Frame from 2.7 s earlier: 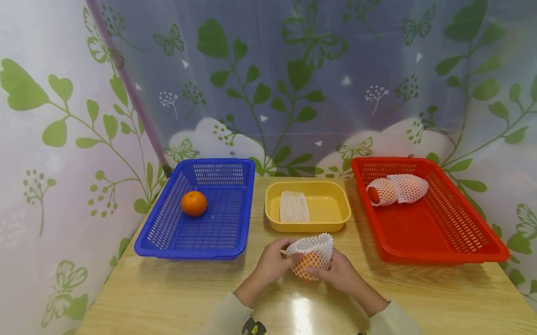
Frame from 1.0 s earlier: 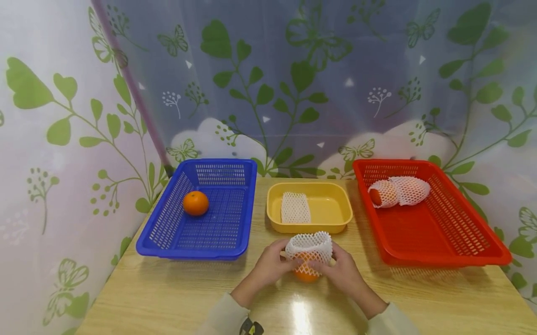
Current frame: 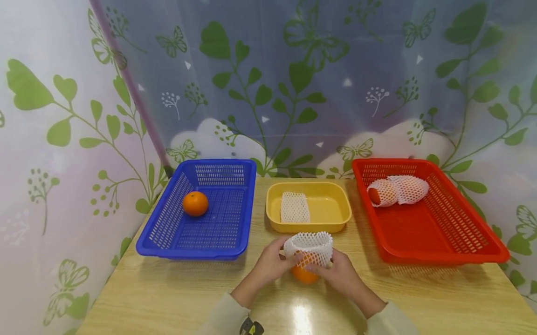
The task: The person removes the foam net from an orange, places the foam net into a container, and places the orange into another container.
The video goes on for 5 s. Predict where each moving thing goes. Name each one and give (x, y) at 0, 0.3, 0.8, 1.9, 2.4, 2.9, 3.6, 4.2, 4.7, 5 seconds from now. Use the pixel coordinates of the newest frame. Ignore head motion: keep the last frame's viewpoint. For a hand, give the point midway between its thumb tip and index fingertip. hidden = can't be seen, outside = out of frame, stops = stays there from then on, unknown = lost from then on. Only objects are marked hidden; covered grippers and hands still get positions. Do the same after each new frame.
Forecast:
white foam net: (310, 248) (309, 247) (314, 247) (323, 218) (312, 197) (309, 197) (311, 204) stops
left hand: (300, 243) (301, 247) (300, 249) (306, 255) (306, 255) unknown
right hand: (306, 253) (306, 252) (309, 248) (323, 219) (317, 195) (316, 192) (312, 198) (306, 207) (304, 211) (304, 211)

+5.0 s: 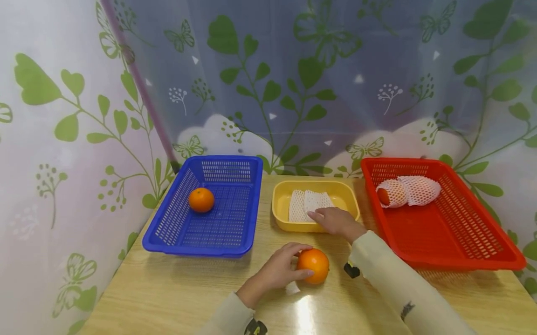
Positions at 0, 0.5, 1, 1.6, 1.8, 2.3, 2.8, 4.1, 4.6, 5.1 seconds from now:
orange: (312, 266) (313, 267) (314, 269) (306, 254) (295, 237) (251, 205) (222, 195) (207, 170) (207, 159) (216, 175)
left hand: (311, 255) (312, 256) (314, 256) (304, 241) (294, 227) (244, 193) (210, 184) (208, 160) (212, 153) (224, 171)
right hand: (310, 211) (315, 210) (313, 212) (307, 210) (302, 213) (279, 218) (259, 221) (249, 223) stops

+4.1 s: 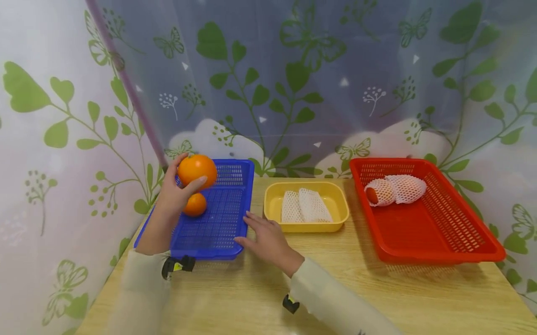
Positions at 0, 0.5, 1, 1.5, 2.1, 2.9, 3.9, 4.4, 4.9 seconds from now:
orange: (197, 173) (197, 162) (207, 177) (220, 191) (220, 202) stops
left hand: (199, 163) (203, 156) (216, 174) (228, 186) (229, 196) (234, 193) (253, 176) (288, 183) (323, 194)

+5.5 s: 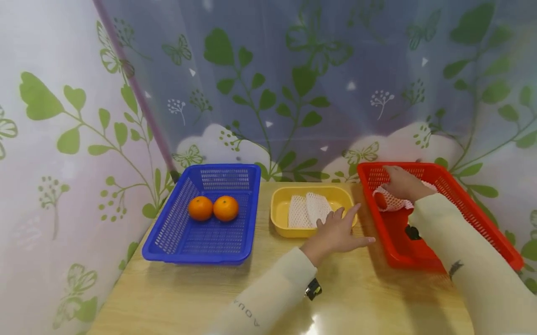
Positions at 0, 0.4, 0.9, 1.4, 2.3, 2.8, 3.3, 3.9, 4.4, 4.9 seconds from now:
left hand: (363, 218) (374, 227) (375, 232) (386, 238) stops
right hand: (375, 178) (373, 187) (372, 192) (375, 196) (386, 199) unknown

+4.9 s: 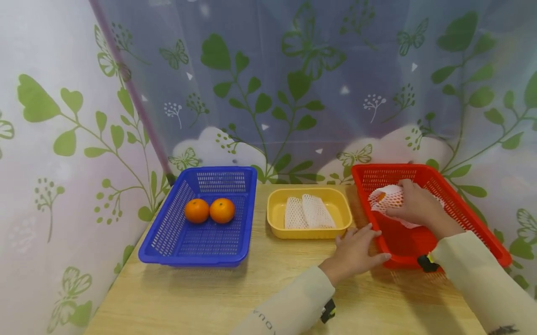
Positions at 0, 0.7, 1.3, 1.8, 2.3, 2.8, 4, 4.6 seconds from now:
orange wrapped in foam net: (389, 201) (389, 205) (357, 219) (329, 237) (311, 256) (306, 270) stops
left hand: (381, 240) (360, 213) (336, 206) (317, 220) (304, 243) (301, 255) stops
right hand: (386, 197) (387, 203) (354, 215) (326, 230) (307, 250) (303, 261) (302, 257) (306, 252)

